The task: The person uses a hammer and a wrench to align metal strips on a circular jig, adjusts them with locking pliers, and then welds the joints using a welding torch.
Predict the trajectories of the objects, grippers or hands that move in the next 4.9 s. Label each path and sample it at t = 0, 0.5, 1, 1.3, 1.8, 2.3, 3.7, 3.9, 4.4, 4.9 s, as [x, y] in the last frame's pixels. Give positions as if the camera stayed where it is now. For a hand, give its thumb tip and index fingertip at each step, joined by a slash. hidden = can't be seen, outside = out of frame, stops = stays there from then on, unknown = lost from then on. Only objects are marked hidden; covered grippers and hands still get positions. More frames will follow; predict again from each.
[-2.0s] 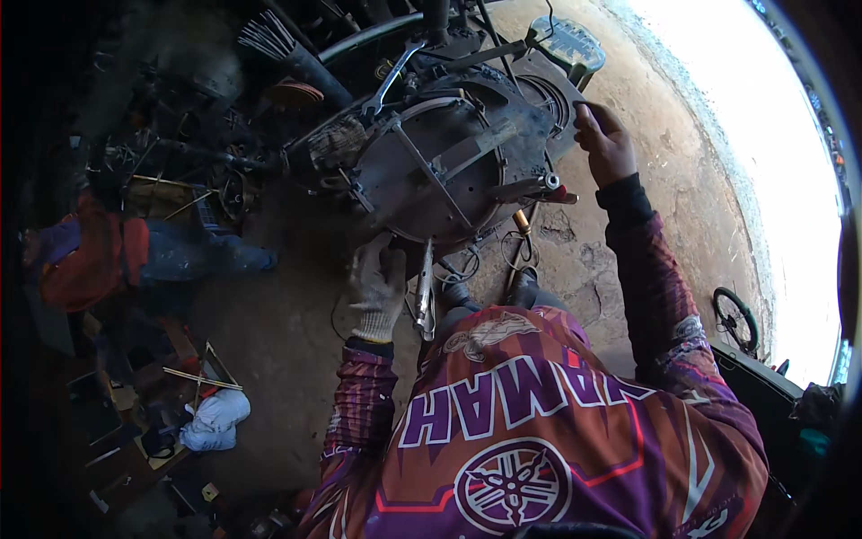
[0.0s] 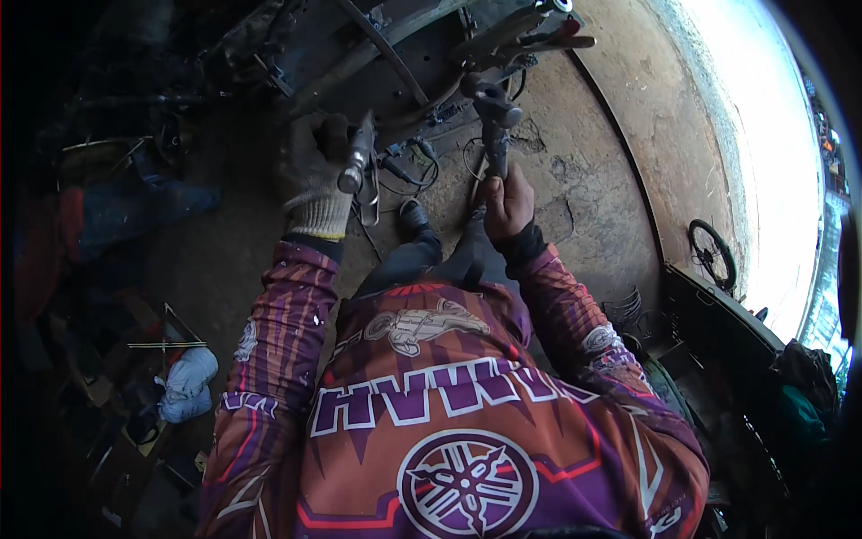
hammer: [494, 132] [496, 139] [588, 82] outside outside outside stops
silver locking pliers: [360, 159] [390, 176] [384, 180] [364, 171] [398, 182] [442, 183] [328, 171] [330, 164] [329, 160] [399, 171]
left hand: [343, 119]/[327, 124] [417, 183]/[353, 130] [413, 141]/[396, 118] [398, 132]/[390, 122] [405, 125]/[395, 109] [424, 141]/[423, 115] [345, 169]/[314, 149] [323, 177]/[284, 161] [301, 175]/[287, 164] [444, 205]/[397, 144]
right hand: [483, 178]/[486, 178] [493, 183]/[494, 178] [582, 137]/[581, 132] outside outside [577, 30]/[535, 44] [502, 131]/[493, 137] [497, 144]/[490, 146] [479, 152]/[471, 159] [418, 230]/[397, 179]

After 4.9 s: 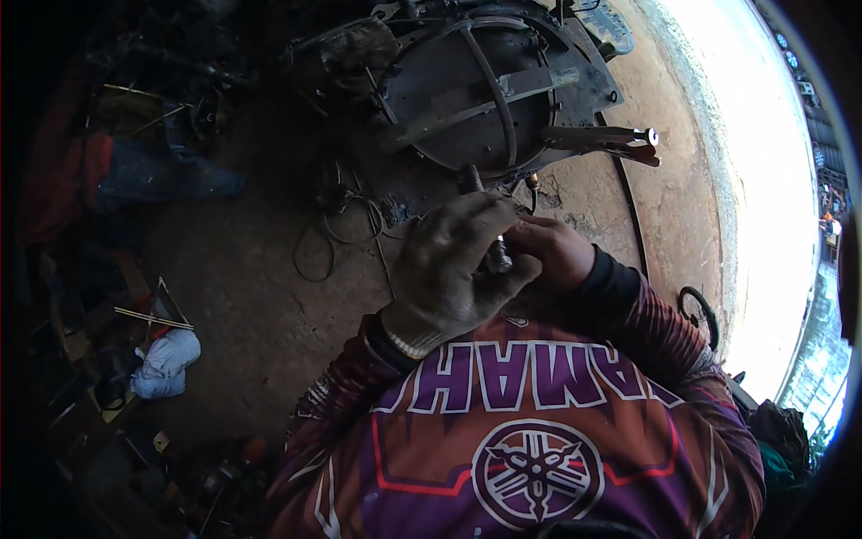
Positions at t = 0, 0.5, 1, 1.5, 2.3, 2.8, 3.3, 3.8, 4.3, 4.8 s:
hammer: outside outside outside outside outside outside [630, 97] [672, 228] [549, 205] [560, 209]
silver locking pliers: [485, 222] [473, 199] [454, 191] [403, 216] [442, 192] [434, 194] [439, 185] [474, 188] [472, 184] [473, 181]
red-handled locking pliers: [602, 140] [602, 140] [602, 140] [602, 140] [579, 154] [577, 158] [594, 147] [608, 146] stops
circular metal strip frame: [478, 97] [478, 97] [478, 97] [478, 97] [458, 95] [467, 98] [462, 95] [486, 105] stops
left hand: [533, 263]/[508, 209] [529, 281]/[518, 228] [423, 288]/[441, 214] [387, 200]/[400, 202] [471, 187]/[438, 169] [458, 191]/[432, 180] [467, 182]/[434, 169] [500, 209]/[465, 177] [488, 204]/[458, 174] [488, 204]/[459, 170]
right hand: [496, 275]/[482, 229] [495, 308]/[486, 271] [478, 278]/[469, 237] [474, 292]/[465, 225] outside outside outside [632, 247]/[627, 236] [520, 240]/[515, 241] [532, 241]/[526, 236]

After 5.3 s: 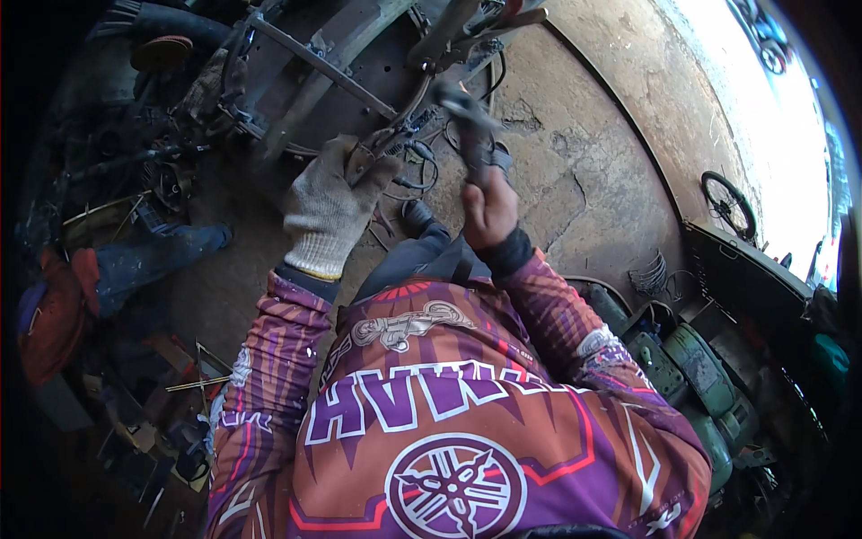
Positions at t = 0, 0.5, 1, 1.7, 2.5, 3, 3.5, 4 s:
hammer: [474, 137] [488, 154] [485, 141] [490, 151] [424, 131] [464, 149] [487, 92] [478, 101]
silver locking pliers: [372, 151] [374, 152] [372, 152] [354, 154] [354, 155] [364, 154] [347, 185] [343, 185]
red-handled locking pliers: [466, 27] [466, 27] [466, 27] [449, 39] [425, 17] [446, 24] [430, 56] [430, 65]
left hand: [399, 165]/[356, 150] [397, 165]/[360, 146] [395, 164]/[357, 144] [374, 165]/[339, 134] [373, 168]/[337, 137] [386, 168]/[343, 141] [382, 185]/[346, 154] [373, 187]/[346, 158]
right hand: [466, 185]/[474, 181] [462, 185]/[471, 183] [471, 187]/[476, 177] [479, 192]/[478, 186] [439, 175]/[455, 177] [483, 190]/[487, 195] [519, 114]/[506, 143] [488, 119]/[491, 141]

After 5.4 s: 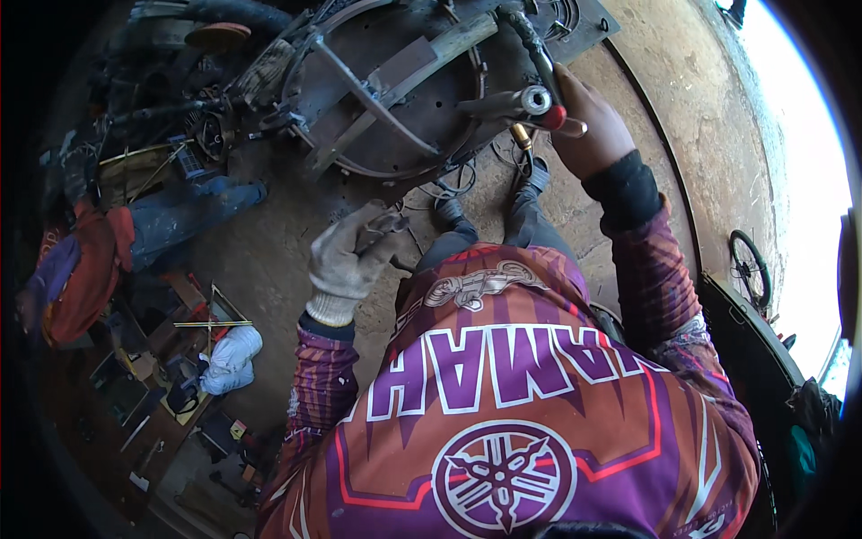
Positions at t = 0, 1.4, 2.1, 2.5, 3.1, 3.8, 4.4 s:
hammer: [533, 51] [681, 140] [419, 175] [408, 169] [393, 150] [398, 153] [402, 153]
silver locking pliers: [381, 229] [330, 223] [315, 188] [335, 204] stops
left hand: [401, 238]/[375, 202] [339, 235]/[341, 220] [322, 200]/[320, 175] [338, 218]/[337, 190] [352, 222]/[344, 191] stops
right hand: [550, 102]/[555, 69] [626, 172]/[629, 174] [487, 226]/[460, 179] [469, 208]/[433, 171] [461, 193]/[411, 155] [465, 214]/[434, 173] [465, 201]/[430, 163]

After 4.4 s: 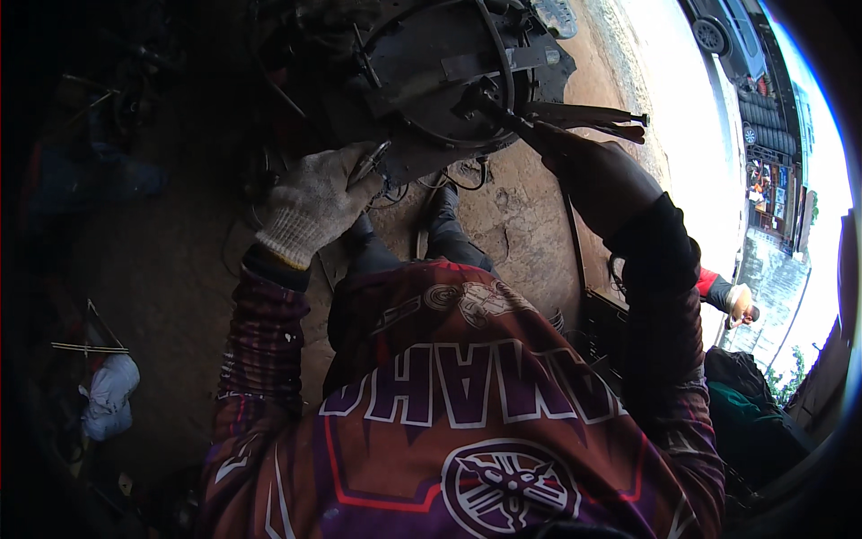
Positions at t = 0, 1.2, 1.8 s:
right hand: [558, 167]/[529, 134] [562, 22]/outside outside

